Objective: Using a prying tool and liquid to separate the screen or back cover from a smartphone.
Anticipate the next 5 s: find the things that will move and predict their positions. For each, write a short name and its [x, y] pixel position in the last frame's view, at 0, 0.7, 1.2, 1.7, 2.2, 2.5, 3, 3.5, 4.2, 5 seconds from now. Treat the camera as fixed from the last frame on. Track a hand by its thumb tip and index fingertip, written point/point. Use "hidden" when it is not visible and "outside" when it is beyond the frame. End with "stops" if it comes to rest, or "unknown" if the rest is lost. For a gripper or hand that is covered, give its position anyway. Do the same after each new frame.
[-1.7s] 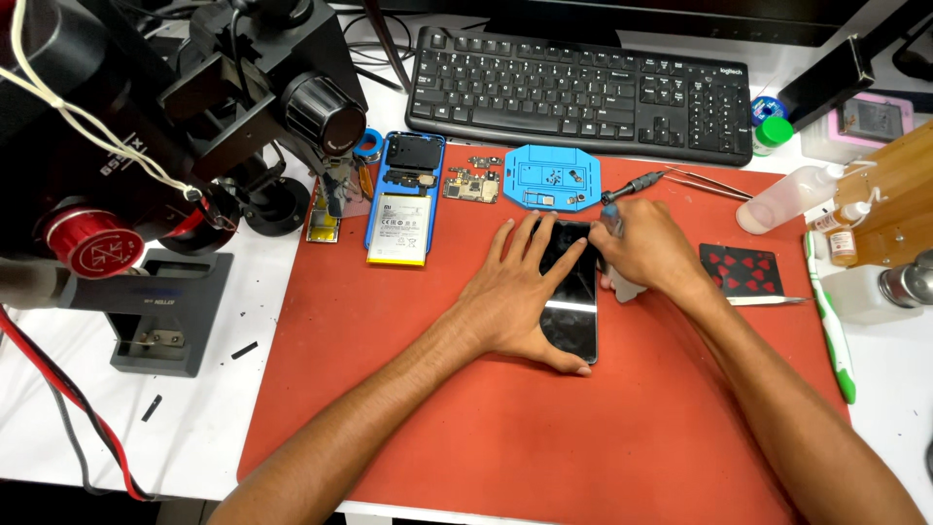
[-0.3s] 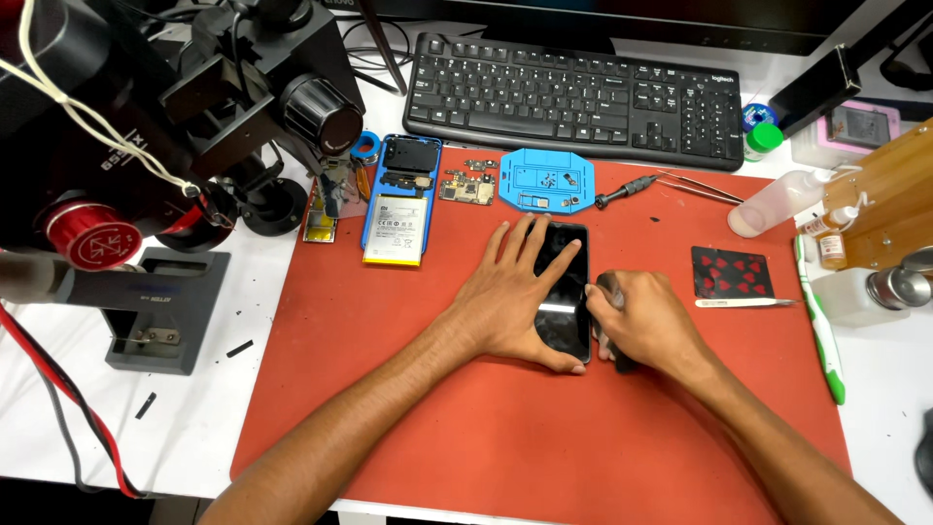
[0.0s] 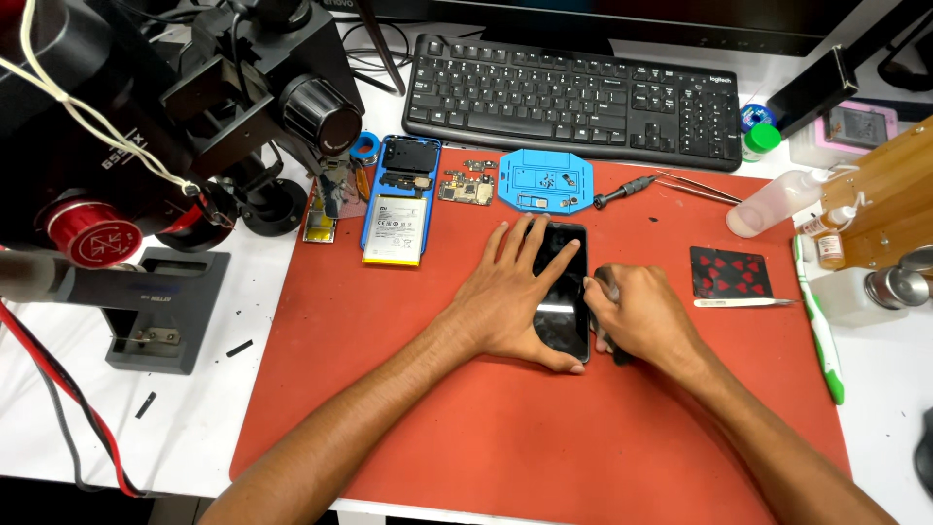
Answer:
thin metal prying tool: [611, 309] [609, 296] [609, 288] [607, 274] [610, 270] [615, 266] [617, 277] [612, 257] [611, 259] [611, 296]
right hand: [582, 290]/[600, 318] [586, 276]/[602, 306] [578, 275]/[594, 297] [581, 258]/[595, 283] [584, 249]/[600, 271] [594, 235]/[610, 258] [591, 258]/[599, 274] [578, 251]/[596, 265] [589, 243]/[606, 255] [578, 282]/[597, 296]

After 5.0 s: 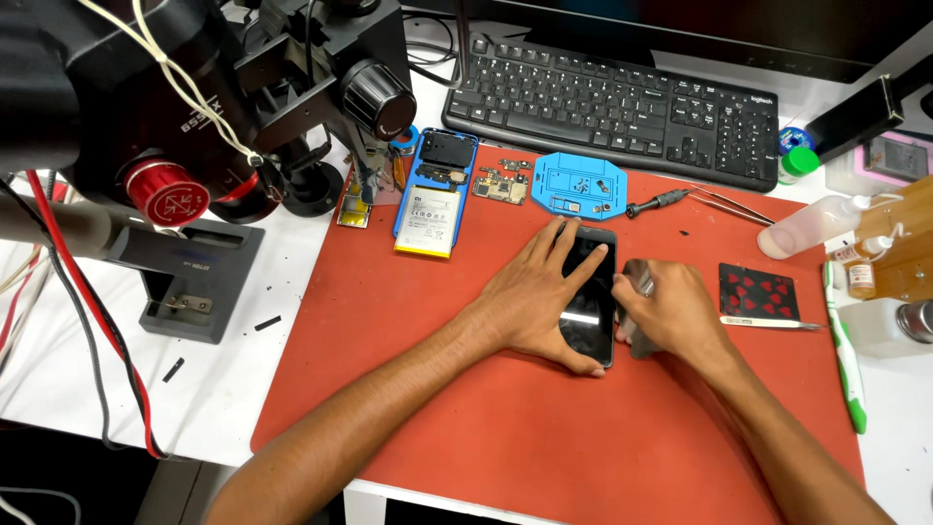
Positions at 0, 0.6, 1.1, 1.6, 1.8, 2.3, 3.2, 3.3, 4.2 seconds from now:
thin metal prying tool: [637, 305] [636, 254] [650, 252] [628, 293] [617, 300] [651, 272] [643, 272] [644, 272] [639, 265]
left hand: [601, 378]/[605, 249] [602, 379]/[605, 250] [614, 321]/[598, 243] [604, 283]/[610, 272] [593, 268]/[591, 281] [591, 291]/[569, 268] [599, 376]/[595, 246] [599, 376]/[595, 246] [599, 383]/[611, 253]
right hand: [604, 289]/[622, 304] [609, 240]/[625, 254] [615, 241]/[620, 261] [598, 284]/[603, 294] [590, 281]/[588, 293] [620, 247]/[631, 271] [621, 253]/[630, 263] [617, 255]/[624, 264] [609, 253]/[622, 258]

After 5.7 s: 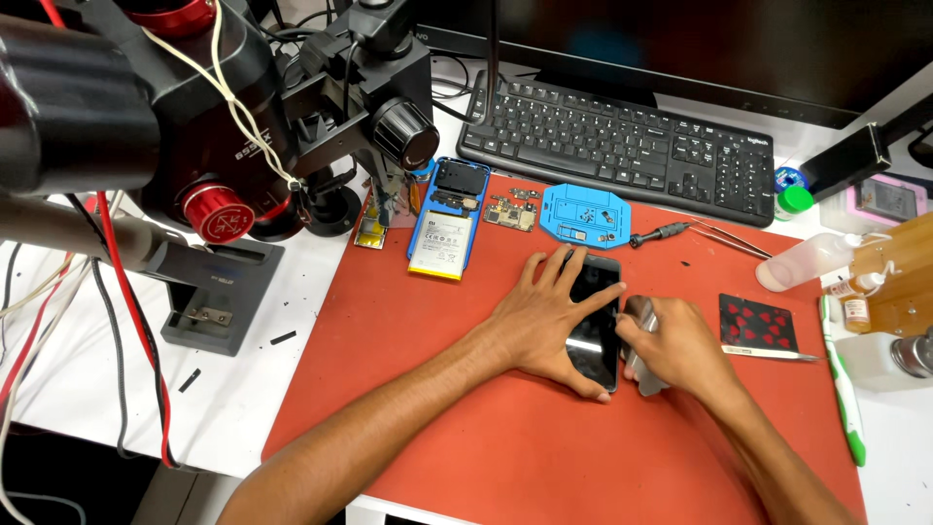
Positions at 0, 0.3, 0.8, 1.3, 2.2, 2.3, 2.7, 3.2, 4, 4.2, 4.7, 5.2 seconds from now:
thin metal prying tool: [641, 344] [640, 380] [641, 410] [640, 374] [642, 287] [643, 297] [640, 394] [644, 406] [642, 406] [641, 390] [639, 365] [639, 336]
left hand: [605, 405]/[622, 283] [602, 402]/[626, 295] [603, 400]/[626, 301] [603, 402]/[627, 303] [610, 404]/[609, 263] [609, 401]/[605, 261] [606, 402]/[603, 261] [606, 402]/[603, 262] [607, 402]/[604, 266] [607, 402]/[605, 268] stops
right hand: [608, 329]/[626, 347] [625, 357]/[630, 388] [620, 387]/[632, 414] [625, 352]/[639, 380] [615, 274]/[628, 282] [617, 286]/[629, 294] [624, 372]/[635, 403] [618, 382]/[631, 406] [622, 379]/[633, 415] [629, 370]/[633, 402] [613, 345]/[627, 375] [613, 319]/[625, 336]

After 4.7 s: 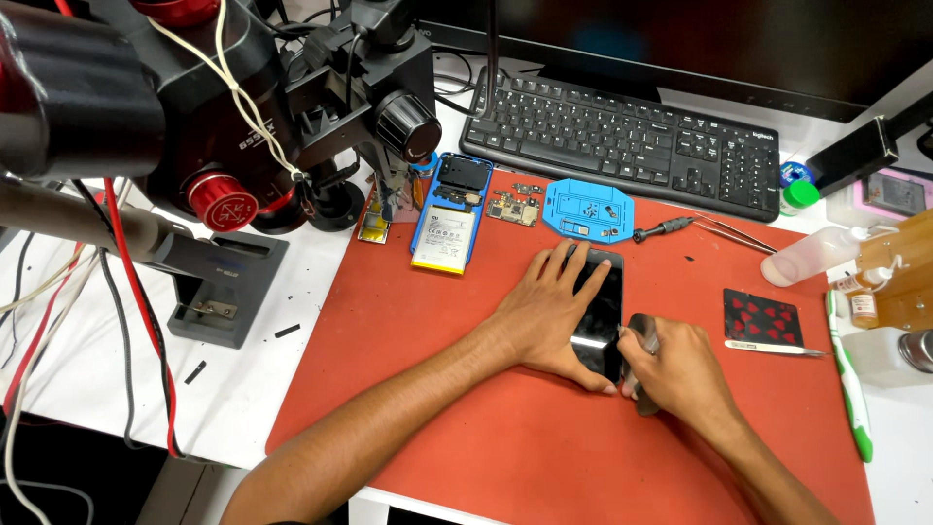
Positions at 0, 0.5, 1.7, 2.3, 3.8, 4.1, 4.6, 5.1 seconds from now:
thin metal prying tool: [641, 359] [642, 330] [642, 304] [644, 279] [636, 304] [627, 317] [627, 326] [674, 279]
left hand: [613, 395]/[608, 265] [611, 396]/[609, 269] [610, 397]/[611, 269] [610, 399]/[611, 272] [608, 290]/[616, 265] [606, 294]/[610, 284] [601, 286]/[594, 300] [580, 294]/[588, 276]
right hand: [615, 339]/[630, 369] [615, 313]/[628, 330] [620, 284]/[631, 303] [626, 260]/[640, 278] [615, 277]/[614, 289] [595, 289]/[597, 307] [611, 287]/[605, 307] [660, 249]/[651, 244]

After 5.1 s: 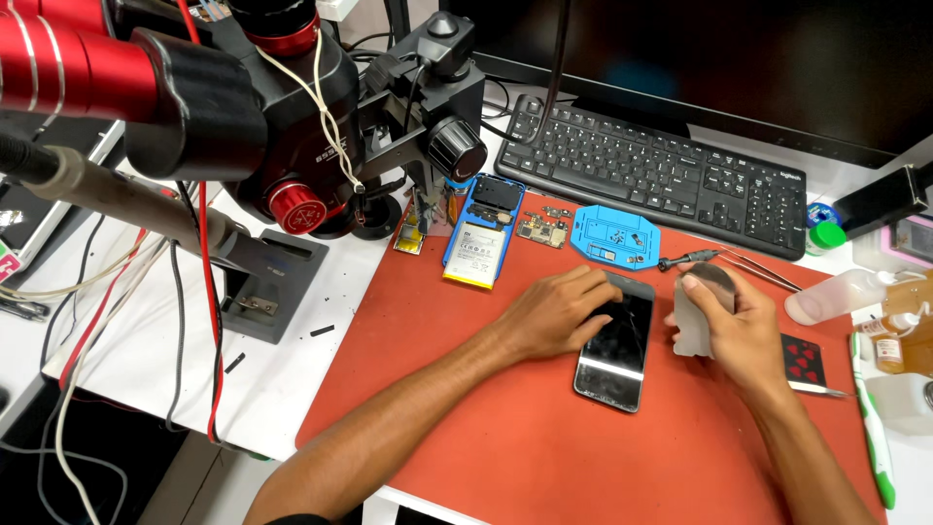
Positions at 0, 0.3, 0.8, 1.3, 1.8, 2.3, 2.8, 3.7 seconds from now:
thin metal prying tool: [700, 309] [692, 310] [652, 353] [653, 366] [651, 361] [651, 358] [649, 360] [676, 334]
left hand: [605, 317]/[615, 300] [615, 324]/[615, 303] [627, 318]/[635, 314] [626, 337]/[628, 338] [627, 333]/[627, 335] [629, 338]/[628, 334] [626, 341]/[623, 340] [596, 295]/[575, 297]
right hand: [687, 279]/[678, 273] [677, 281]/[685, 283] [624, 332]/[630, 340] [621, 349]/[629, 358] [619, 343]/[629, 355] [621, 348]/[628, 358] [618, 355]/[627, 366] [642, 316]/[647, 324]

